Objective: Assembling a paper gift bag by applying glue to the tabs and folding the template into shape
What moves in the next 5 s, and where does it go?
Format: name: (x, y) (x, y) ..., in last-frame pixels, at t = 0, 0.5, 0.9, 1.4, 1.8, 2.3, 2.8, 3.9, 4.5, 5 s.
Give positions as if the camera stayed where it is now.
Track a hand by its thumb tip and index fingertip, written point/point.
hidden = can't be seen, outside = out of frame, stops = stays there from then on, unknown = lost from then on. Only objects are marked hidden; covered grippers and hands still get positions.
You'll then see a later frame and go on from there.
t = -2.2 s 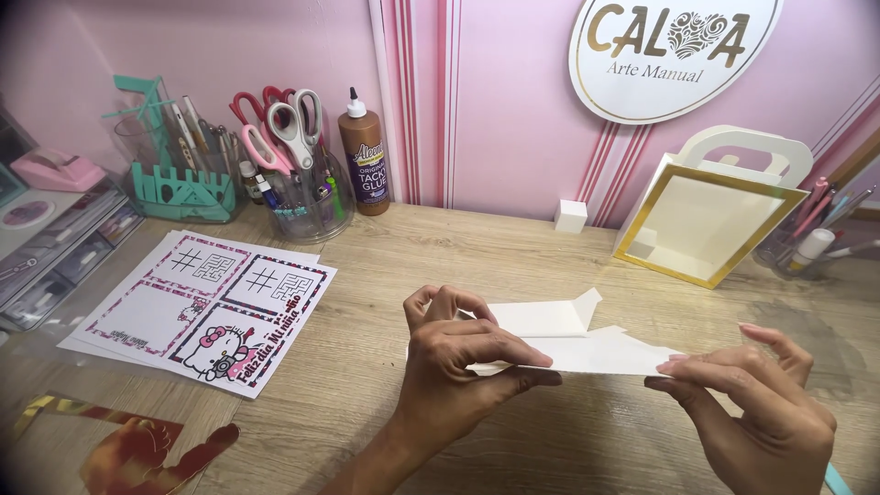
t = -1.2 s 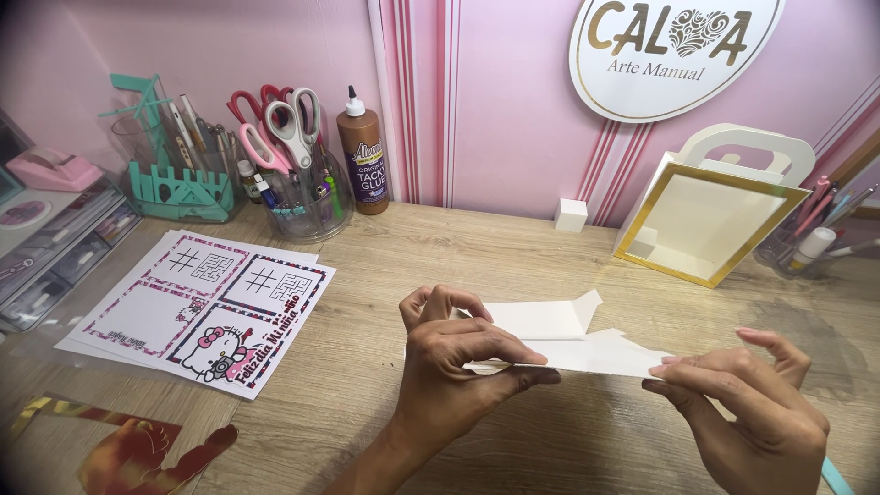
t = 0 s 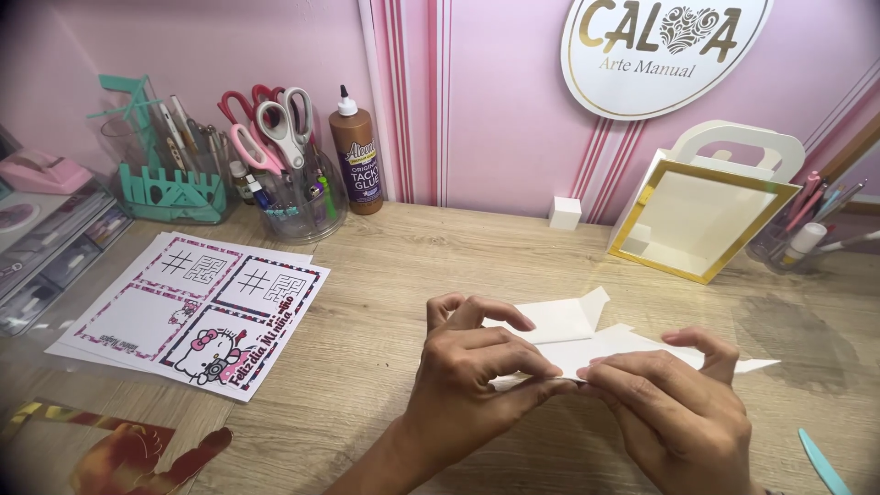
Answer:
white paper gift bag template: (571, 346) (572, 343) (576, 333) (568, 328) (572, 337) (575, 339) (556, 355) (539, 371) (546, 371) (557, 384)
left hand: (571, 376)/(550, 382) (573, 377)/(552, 374) (557, 357)/(566, 354) (505, 343)/(507, 340) (546, 349)/(545, 354) (531, 352)/(543, 355) (531, 405)/(553, 392) (483, 481)/(481, 441) (498, 361)/(475, 290) (495, 370)/(493, 339)
right hand: (603, 376)/(588, 376) (599, 369)/(584, 369) (609, 357)/(579, 356) (693, 352)/(677, 355) (639, 389)/(674, 352) (627, 394)/(661, 371) (621, 419)/(619, 423) (595, 493)/(576, 456) (605, 285)/(620, 254) (603, 309)/(595, 283)

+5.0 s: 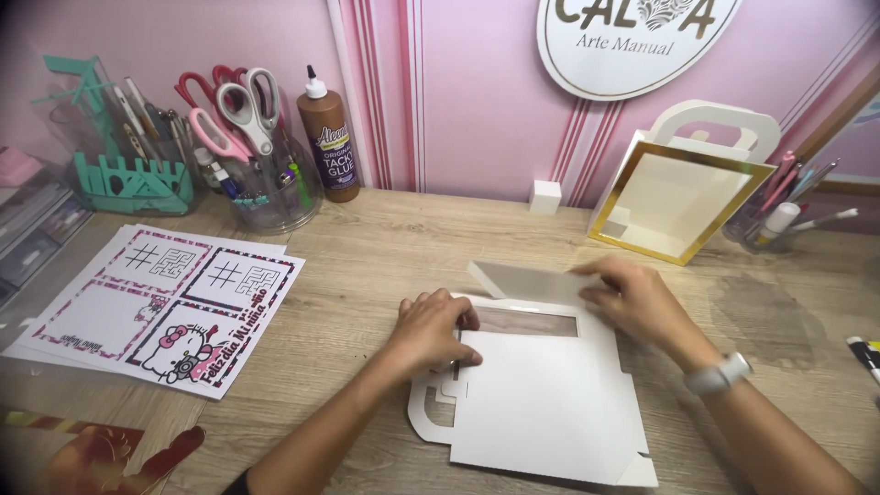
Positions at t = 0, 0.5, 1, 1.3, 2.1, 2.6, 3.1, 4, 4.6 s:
white paper gift bag template: (536, 374) (511, 389) (496, 394) (494, 384) (493, 385) (495, 399) (502, 404) (516, 400) (511, 383)
small white glue bottle with yellow tip: (777, 223) (777, 223) (777, 223) (777, 223) (777, 223) (777, 223) (777, 223) (777, 223) (858, 201)
left hand: (475, 362)/(472, 331) (529, 388)/(519, 349) (529, 434)/(526, 355) (518, 433)/(525, 349) (522, 418)/(523, 347) (536, 425)/(532, 350) (530, 432)/(531, 350) stops
right hand: (581, 298)/(574, 271) (630, 400)/(625, 353) (555, 452)/(541, 378) (539, 466)/(533, 364) (531, 457)/(524, 337) (539, 464)/(530, 369) (588, 465)/(591, 427) (777, 316)/(769, 311) (840, 238)/(845, 227)

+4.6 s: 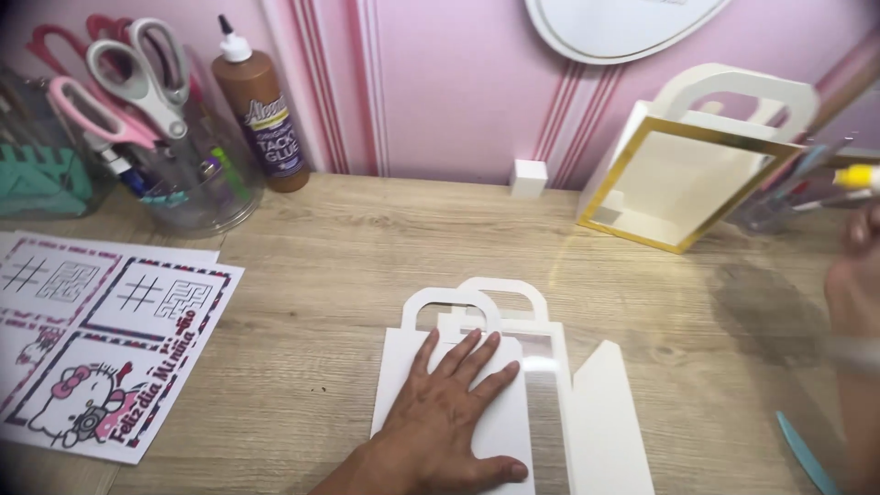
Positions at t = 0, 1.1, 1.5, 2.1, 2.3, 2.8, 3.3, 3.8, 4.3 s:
small white glue bottle with yellow tip: (866, 176) (542, 324) (541, 323) (543, 321) (539, 325) (537, 322) (537, 338) (539, 362) (543, 391)
left hand: (522, 476)/(519, 366) (506, 419)/(501, 348) stops
right hand: (843, 217)/(849, 205) (535, 330)/(535, 317) (535, 328)/(535, 316) (541, 332)/(545, 322) (537, 331)/(538, 322) (534, 327)/(541, 321) (536, 344)/(542, 333) (538, 369)/(543, 353) (543, 399)/(545, 380)

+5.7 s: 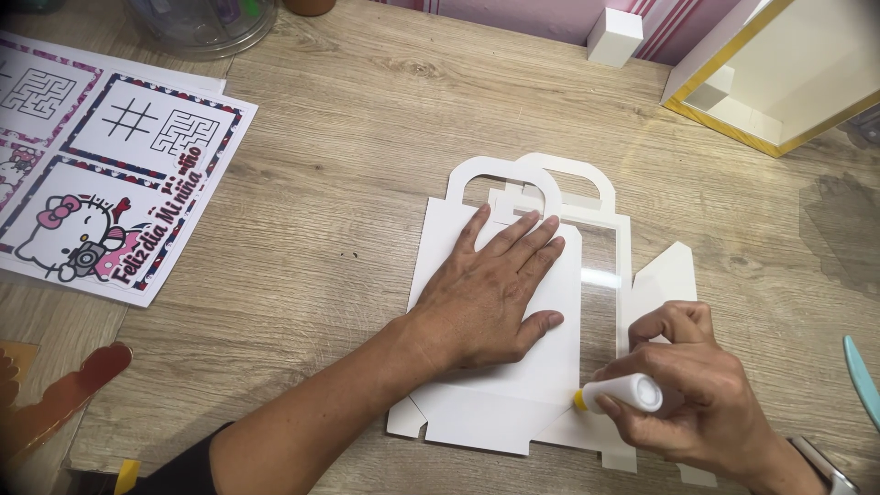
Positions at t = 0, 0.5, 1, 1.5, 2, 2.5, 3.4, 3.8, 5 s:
white paper gift bag template: (542, 318) (543, 319) (544, 319) (545, 318) (544, 317) (545, 318) (551, 328) (560, 307) (530, 326)
small white glue bottle with yellow tip: (622, 395) (634, 337) (635, 276) (634, 230) (630, 222) (629, 304) outside outside outside
left hand: (561, 318)/(562, 239) (561, 317)/(562, 240) (563, 317)/(562, 239) (562, 317)/(563, 240) (562, 317)/(562, 239) (563, 317)/(563, 238) (565, 321)/(570, 243) (566, 323)/(582, 245) (572, 350)/(582, 245)
right hand: (594, 401)/(602, 379) (603, 345)/(608, 328) (609, 291)/(616, 271) (614, 241)/(620, 234) (612, 234)/(625, 236) (605, 318)/(611, 300) outside outside (595, 422)/(592, 342)

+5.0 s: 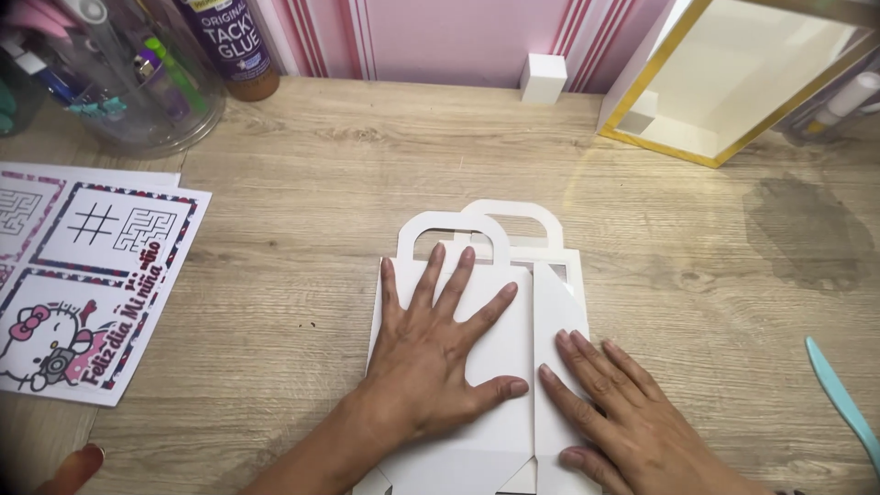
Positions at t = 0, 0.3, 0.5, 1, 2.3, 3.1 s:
left hand: (526, 386)/(516, 285) (524, 390)/(514, 285) (524, 387)/(519, 291) (523, 387)/(541, 312) (516, 394)/(491, 272) (507, 402)/(544, 349)
right hand: (559, 456)/(540, 378) (556, 449)/(531, 391) (558, 447)/(531, 401) (551, 468)/(536, 394) (537, 391)/(537, 287) (551, 407)/(533, 291)

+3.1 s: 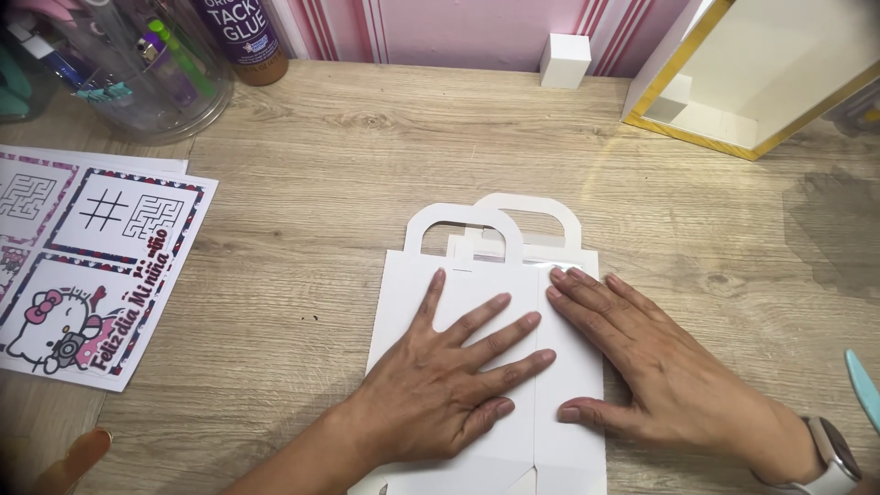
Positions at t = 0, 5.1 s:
right hand: (561, 418)/(545, 297) (542, 336)/(529, 327)

